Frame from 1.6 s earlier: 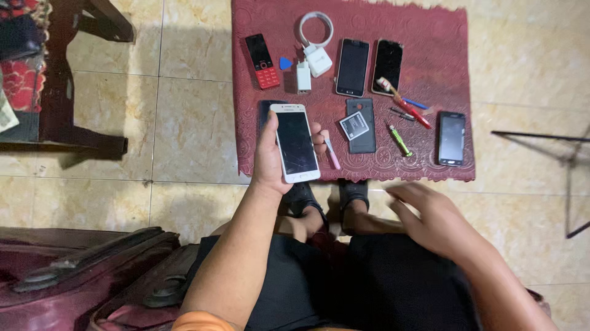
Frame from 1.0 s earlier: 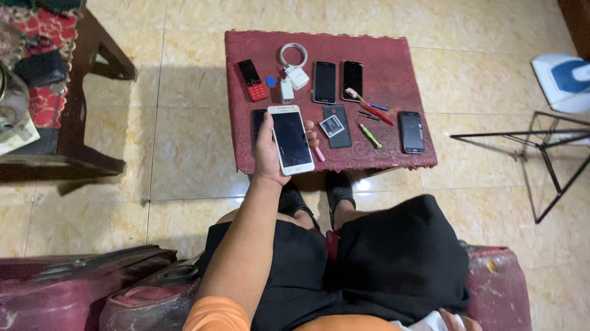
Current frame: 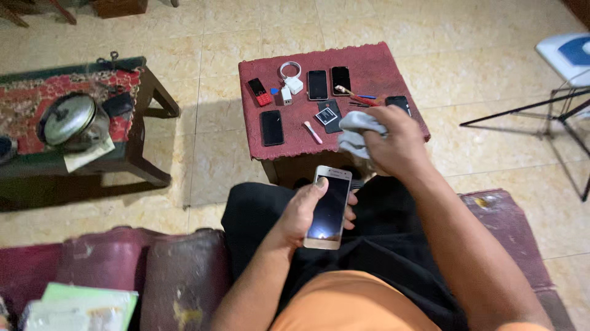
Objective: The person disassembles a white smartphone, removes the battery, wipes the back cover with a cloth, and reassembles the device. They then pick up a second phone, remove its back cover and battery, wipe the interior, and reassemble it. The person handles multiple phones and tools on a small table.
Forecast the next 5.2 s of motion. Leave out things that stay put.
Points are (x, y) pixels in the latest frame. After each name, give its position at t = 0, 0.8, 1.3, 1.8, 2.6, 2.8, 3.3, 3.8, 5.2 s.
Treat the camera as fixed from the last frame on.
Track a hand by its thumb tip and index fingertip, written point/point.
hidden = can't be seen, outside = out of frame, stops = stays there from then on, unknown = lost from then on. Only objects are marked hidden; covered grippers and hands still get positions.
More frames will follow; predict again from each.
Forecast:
white smartphone: (328, 208) (321, 188) (312, 177) (351, 211) (344, 215) (339, 215) (300, 197) (263, 150) (286, 127)
white cleaning cloth: (360, 134) (369, 255) (351, 244) (381, 187) (411, 200) (367, 261) (402, 255) (467, 263) hidden
left hand: (319, 182)/(345, 193) (316, 183)/(345, 169) (318, 170)/(335, 169) (334, 182)/(363, 191) (326, 182)/(370, 202) (328, 196)/(356, 180) (282, 179)/(314, 175) (240, 132)/(265, 130) (280, 113)/(289, 117)
right hand: (362, 132)/(358, 109) (361, 230)/(342, 215) (355, 249)/(355, 230) (385, 199)/(409, 168) (405, 205)/(414, 168) (359, 256)/(363, 217) (401, 251)/(396, 225) (427, 189)/(425, 163) (320, 126)/(328, 107)

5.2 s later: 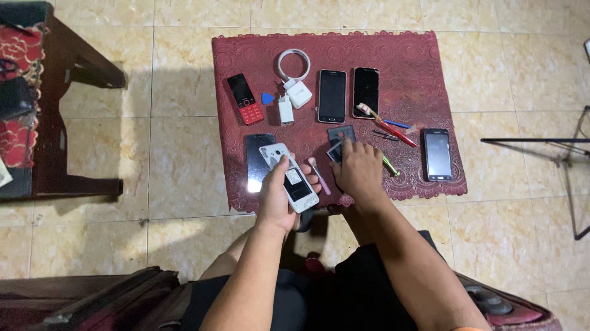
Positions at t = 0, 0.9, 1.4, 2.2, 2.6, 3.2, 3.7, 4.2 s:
white smartphone: (289, 177) (306, 182) (302, 183) (298, 182) (304, 185) (306, 186) (301, 182) (295, 179)
Samsung phone battery: (337, 152) (344, 161) (324, 171) (330, 166) (332, 172) (334, 172) (332, 165) (325, 172)
left hand: (283, 159)/(295, 157) (315, 178)/(316, 163) (308, 170)/(314, 160) (309, 179)/(309, 157) (310, 172)/(318, 162) (314, 172)/(316, 166) (299, 168)/(311, 158) (309, 183)/(302, 151)
right hand: (333, 164)/(348, 138) (353, 161)/(341, 157) (337, 186)/(324, 176) (341, 189)/(328, 171) (335, 189)/(329, 175) (324, 190)/(326, 175) (333, 185)/(330, 170) (334, 185)/(331, 175)

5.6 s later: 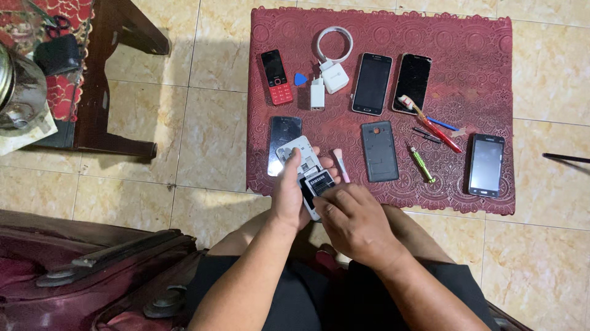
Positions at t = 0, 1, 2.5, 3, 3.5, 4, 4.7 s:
white smartphone: (307, 177) (313, 181) (293, 172) (302, 176) (299, 174) (311, 174) (314, 176)
Samsung phone battery: (320, 187) (317, 192) (301, 181) (307, 184) (305, 181) (317, 188) (320, 192)
left hand: (293, 150)/(316, 150) (294, 148)/(328, 156) (293, 150)/(306, 147) (298, 157)/(314, 154) (295, 153)/(310, 149) (314, 164)/(328, 149) (329, 174)/(332, 155)
right hand: (323, 213)/(317, 201) (330, 213)/(319, 199) (319, 216)/(312, 190) (344, 218)/(324, 189) (332, 207)/(324, 177) (332, 195)/(324, 190) (335, 196)/(327, 192)

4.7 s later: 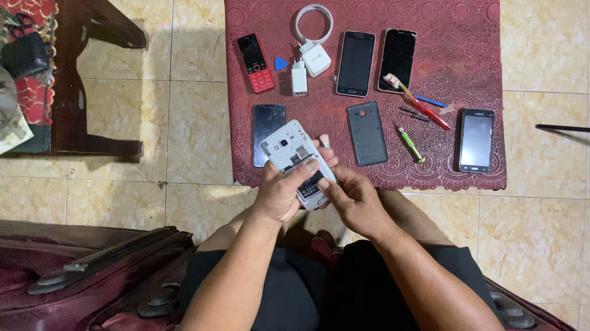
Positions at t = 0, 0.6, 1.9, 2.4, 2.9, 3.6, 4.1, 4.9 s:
white smartphone: (300, 165) (286, 152) (231, 140) (263, 146) (294, 155) (333, 186) (370, 236) (312, 229)
Samsung phone battery: (307, 180) (297, 168) (239, 151) (270, 156) (302, 168) (329, 191) (367, 244) (314, 249)
black phone back cover: (367, 133) (367, 133) (373, 124) (385, 121) (342, 130) (357, 188) (403, 255) (339, 243)
left hand: (313, 162)/(317, 141) (304, 161)/(310, 137) (190, 130)/(241, 115) (249, 129)/(274, 125) (303, 154)/(308, 136) (354, 204)/(359, 185) (386, 271)/(408, 247) (319, 236)/(360, 213)
right hand: (323, 184)/(315, 180) (319, 181)/(318, 174) (362, 146)/(377, 127) (402, 137)/(405, 125) (369, 147)/(367, 137) (360, 222)/(357, 215) (413, 260)/(409, 253) outside

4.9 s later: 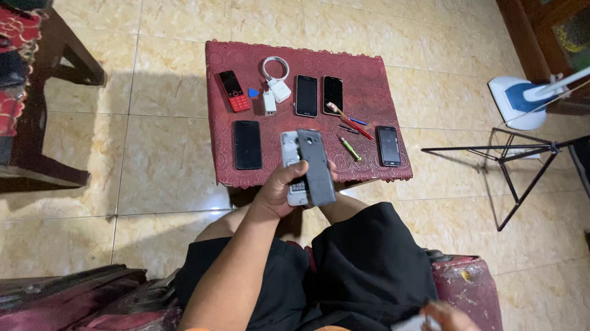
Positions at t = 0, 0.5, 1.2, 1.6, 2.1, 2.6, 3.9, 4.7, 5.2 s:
white smartphone: (295, 168) (312, 181) (298, 168) (299, 168) (307, 172) (307, 167) (278, 152) (260, 151) (269, 156)
Samsung phone battery: (297, 183) (311, 193) (299, 173) (302, 179) (306, 179) (303, 176) (276, 158) (266, 165) (275, 170)
black phone back cover: (316, 167) (329, 164) (313, 160) (330, 172) (340, 191) (332, 194) (303, 167) (289, 158) (295, 164)
white cleaning cloth: (417, 324) (335, 185) (327, 196) (340, 209) (346, 231) (345, 228) (383, 257) (380, 259) (402, 287)
left hand: (304, 164)/(323, 157) (323, 180)/(334, 173) (312, 172)/(314, 171) (308, 170)/(313, 164) (317, 185)/(323, 166) (323, 185)/(329, 160) (292, 157)/(296, 137) (274, 149)/(273, 134) (282, 153)/(281, 140)
right hand: (423, 315)/(419, 296) (339, 193)/(344, 166) (329, 199)/(330, 177) (341, 195)/(336, 180) (360, 199)/(344, 192) (350, 201)/(331, 200) (408, 277)/(405, 257) (406, 283)/(405, 267) (426, 326)/(426, 315)

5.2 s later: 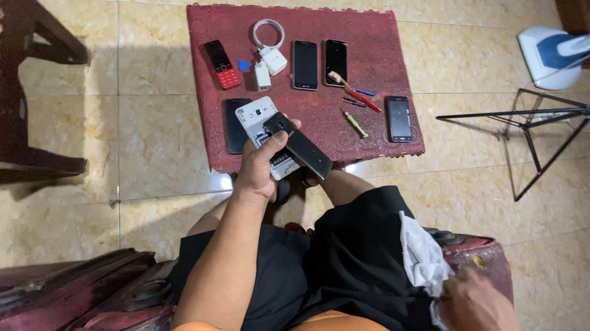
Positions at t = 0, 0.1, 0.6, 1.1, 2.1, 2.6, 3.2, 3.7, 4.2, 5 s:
white smartphone: (269, 139) (270, 140) (275, 148) (268, 133) (267, 143) (278, 145) (281, 147) stops
Samsung phone battery: (277, 154) (277, 156) (279, 158) (272, 143) (269, 153) hidden hidden hidden hidden hidden
black phone back cover: (299, 146) (298, 147) (306, 160) (303, 130) (283, 144) (280, 145) (282, 148) stops
white cleaning cloth: (423, 261) (425, 267) hidden hidden (430, 229) stops
left hand: (283, 135)/(281, 120) (283, 136)/(282, 120) (294, 149)/(293, 124) (261, 120)/(278, 120) (240, 126)/(277, 121) (246, 127)/(288, 125) (294, 141)/(293, 128) (289, 137)/(290, 127) (291, 139)/(295, 130) (281, 133)/(294, 131)
right hand: (449, 301)/(449, 289) (440, 307)/(442, 297) (349, 179)/(343, 166) (331, 141)/(329, 147) (310, 155)/(302, 150) (305, 161)/(301, 155) (304, 159)/(305, 156) (299, 161)/(297, 154) (300, 160)/(290, 160) (298, 163)/(290, 162)

